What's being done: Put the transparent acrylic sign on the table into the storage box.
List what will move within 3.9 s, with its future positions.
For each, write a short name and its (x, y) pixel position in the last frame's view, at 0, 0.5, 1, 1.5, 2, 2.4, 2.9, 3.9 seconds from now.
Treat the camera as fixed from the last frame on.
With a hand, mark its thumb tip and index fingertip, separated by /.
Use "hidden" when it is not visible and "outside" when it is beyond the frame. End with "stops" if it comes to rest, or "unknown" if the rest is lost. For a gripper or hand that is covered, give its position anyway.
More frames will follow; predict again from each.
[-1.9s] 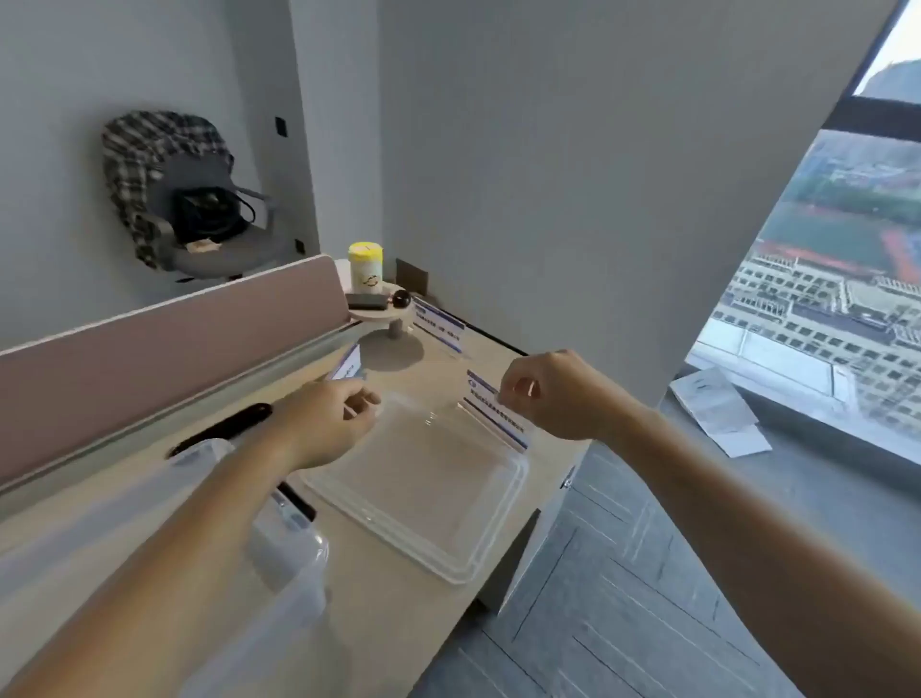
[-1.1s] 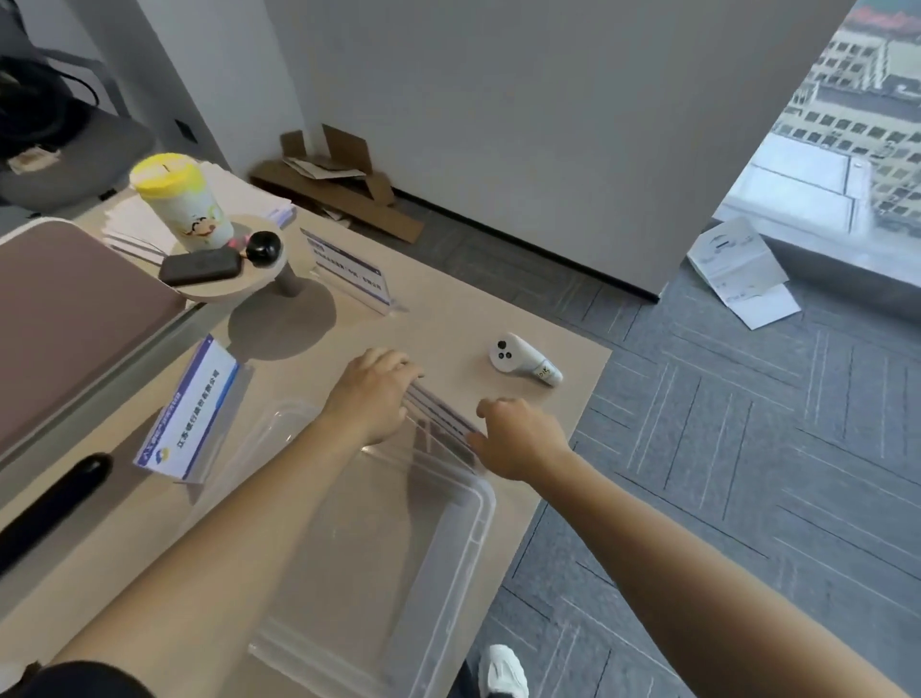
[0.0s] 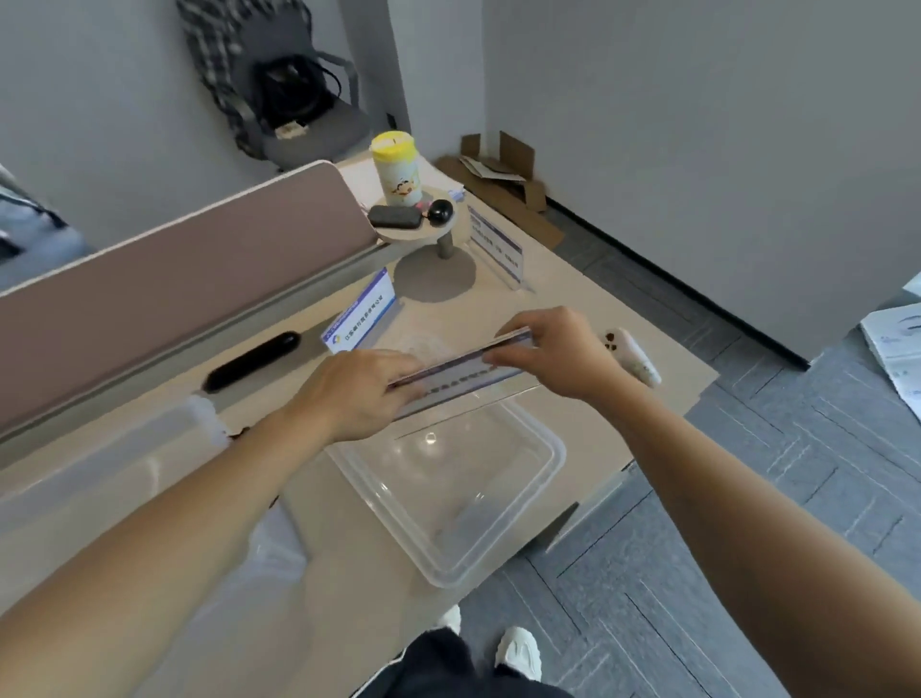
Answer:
acrylic sign with purple and white card: (460, 377) outside outside outside outside outside (12, 636) outside
left hand: (427, 384)/(406, 393) outside outside outside outside outside outside outside
right hand: (484, 354)/(492, 350) outside/(64, 421) outside outside outside outside/(16, 552) (23, 634)/(77, 580) outside/(19, 611)

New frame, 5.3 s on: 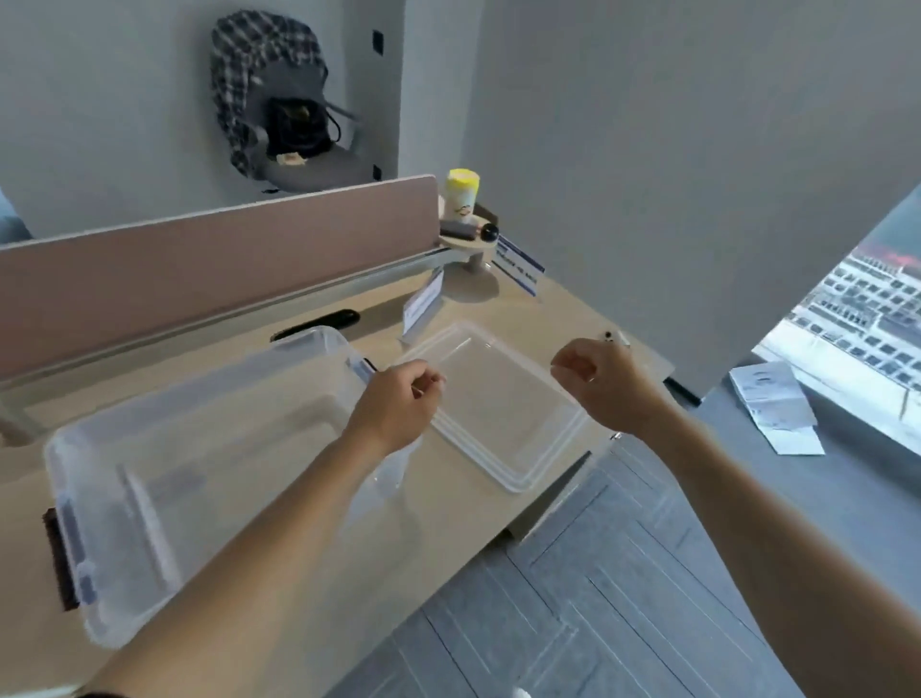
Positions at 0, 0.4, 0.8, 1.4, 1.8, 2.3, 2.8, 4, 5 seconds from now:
acrylic sign with purple and white card: (517, 265) (517, 265) (517, 265) (517, 265) (517, 265) (517, 265) (515, 261) (661, 263) (505, 318)
left hand: (439, 382)/(443, 386) (571, 345)/(571, 351) (591, 314)/(591, 318) (581, 262)/(579, 268) (581, 266)/(580, 266) (561, 261)/(536, 268) (531, 270)/(517, 269) (691, 278)/(670, 285) (561, 361)/(523, 354)
right hand: (555, 370)/(552, 373) (701, 345)/(695, 350) (680, 289)/(673, 293) (623, 228)/(617, 234) (589, 223)/(581, 229) (533, 235)/(516, 227) (499, 244)/(484, 246) (647, 235)/(597, 230) (472, 303)/(417, 289)

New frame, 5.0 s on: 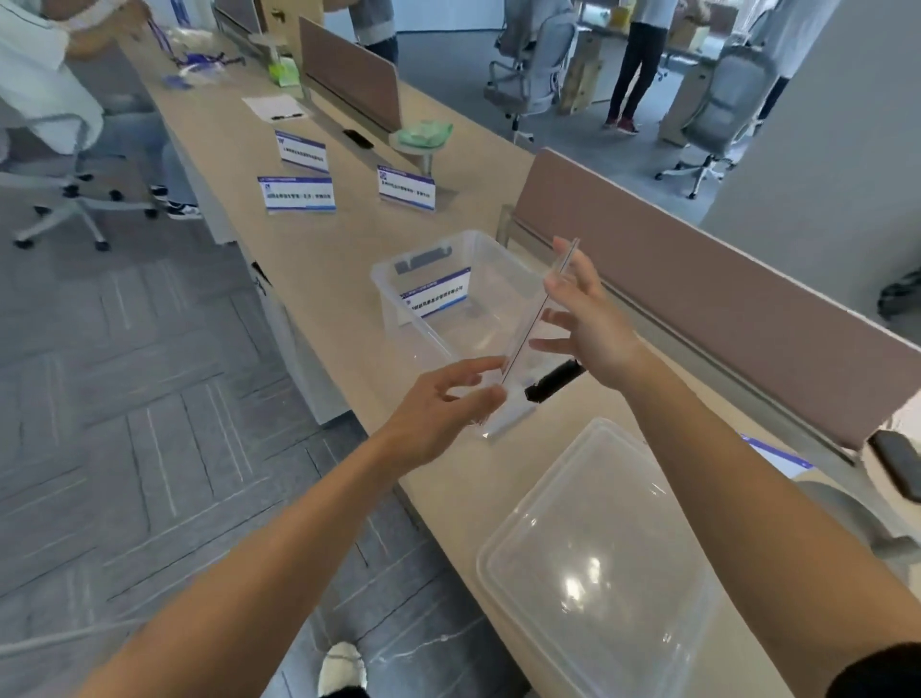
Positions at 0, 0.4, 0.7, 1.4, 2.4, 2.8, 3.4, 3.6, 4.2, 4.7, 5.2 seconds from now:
acrylic sign with purple and white card: (537, 314) (469, 240) (462, 212) (467, 224) (463, 331) (463, 330) (454, 320) (452, 319) (453, 318) (455, 310) (455, 310)
left hand: (506, 386)/(513, 356) (425, 289)/(443, 266) (428, 246)/(441, 223) (424, 217)/(450, 226) (438, 263)/(453, 249) (438, 263)/(454, 249) (436, 263)/(455, 246) (437, 263)/(455, 246) (438, 264)/(456, 248) (458, 269)/(466, 277) (532, 376)/(537, 382)
right hand: (535, 273)/(543, 244) (470, 202)/(498, 180) (468, 183)/(500, 155) (465, 192)/(498, 209) (462, 295)/(484, 312) (467, 290)/(481, 316) (461, 284)/(471, 304) (460, 283)/(469, 302) (460, 281)/(467, 302) (464, 275)/(469, 291) (551, 428)/(567, 445)

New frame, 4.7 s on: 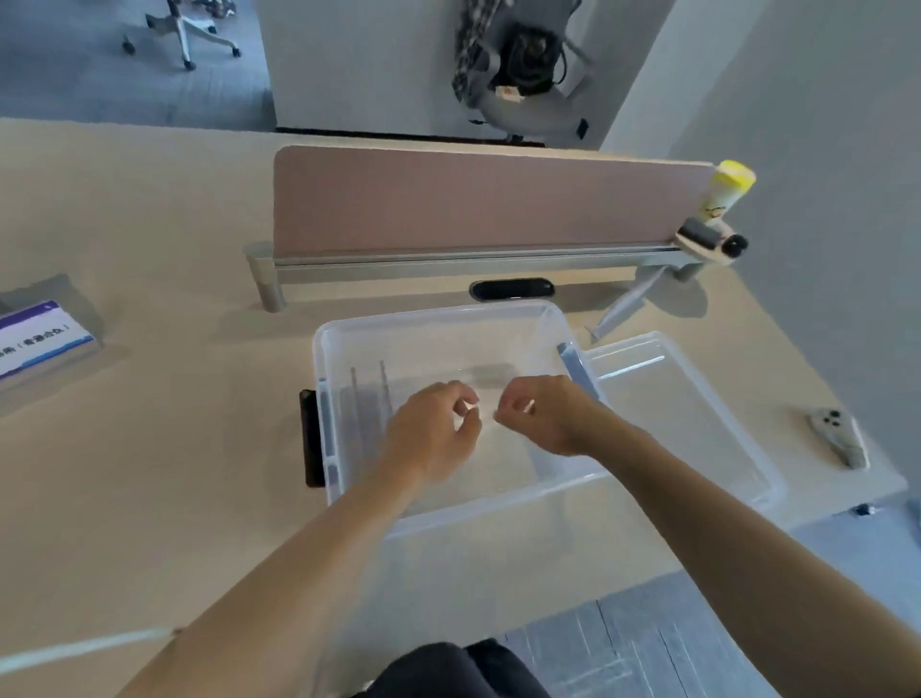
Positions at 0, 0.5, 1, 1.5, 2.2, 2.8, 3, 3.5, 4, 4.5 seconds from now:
acrylic sign with colorful logo card: (625, 305) (625, 305) (625, 305) (625, 305) (635, 295) (705, 266) (771, 260) (840, 339) (616, 301) (512, 343)
left hand: (472, 408)/(477, 403) (715, 426)/(716, 424) (714, 349)/(729, 347) (635, 310)/(623, 306) (623, 279)/(608, 300) (668, 260)/(674, 287) (715, 264)/(704, 282) (794, 435)/(674, 363) (604, 373)/(524, 330) (484, 399)/(426, 359)
right hand: (496, 408)/(504, 413) (806, 449)/(798, 441) (819, 359)/(803, 363) (707, 278)/(699, 275) (652, 269)/(641, 277) (712, 237)/(706, 237) (778, 220)/(787, 233) (803, 263)/(801, 258) (585, 238)/(538, 197) (485, 305)/(470, 272)

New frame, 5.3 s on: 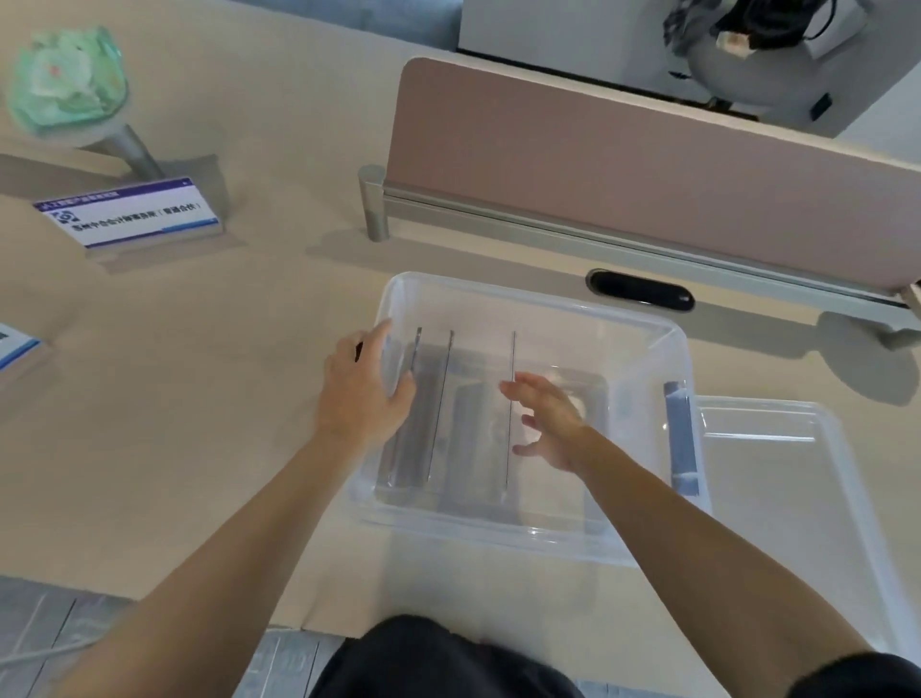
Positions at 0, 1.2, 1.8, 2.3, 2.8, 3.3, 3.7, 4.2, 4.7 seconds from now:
acrylic sign with colorful logo card: (509, 413) (488, 419) (475, 414) stops
acrylic sign with long black text: (14, 347) (14, 347) (14, 347) (14, 347) (14, 347) (14, 347) (14, 347) outside (47, 380)
left hand: (406, 374)/(385, 325) (400, 373)/(384, 319) (400, 372)/(386, 320) (406, 378)/(393, 330) (275, 406)/(282, 406) outside outside outside outside
right hand: (497, 389)/(507, 379) (479, 423)/(495, 398) (463, 420)/(477, 393) (473, 397)/(486, 410) (366, 351)/(404, 364) outside/(14, 572) outside outside outside

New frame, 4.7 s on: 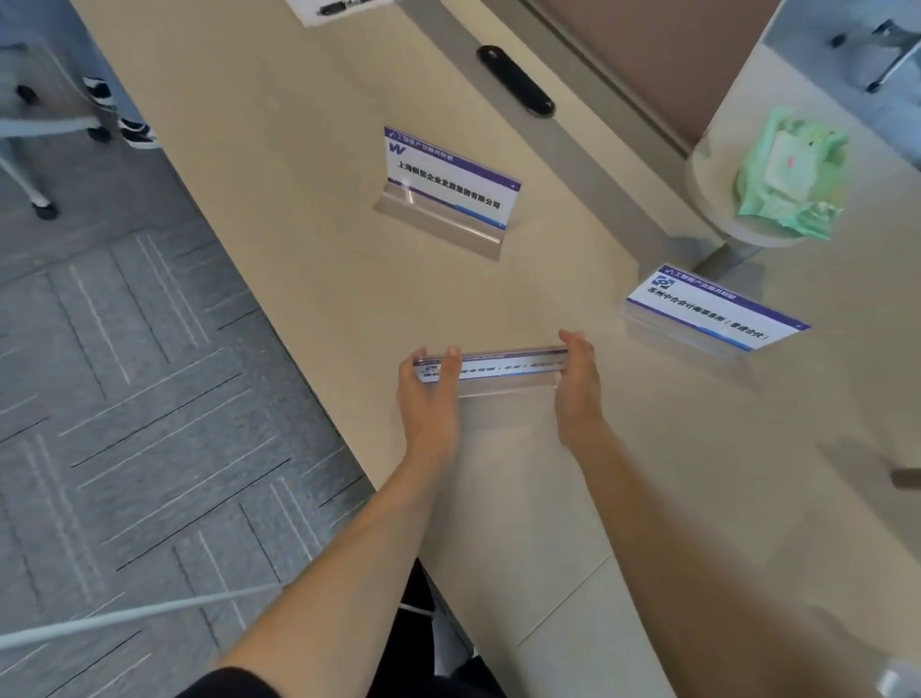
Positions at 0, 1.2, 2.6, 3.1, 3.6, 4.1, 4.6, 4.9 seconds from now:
acrylic sign with long black text: (492, 370) outside outside outside outside outside outside outside

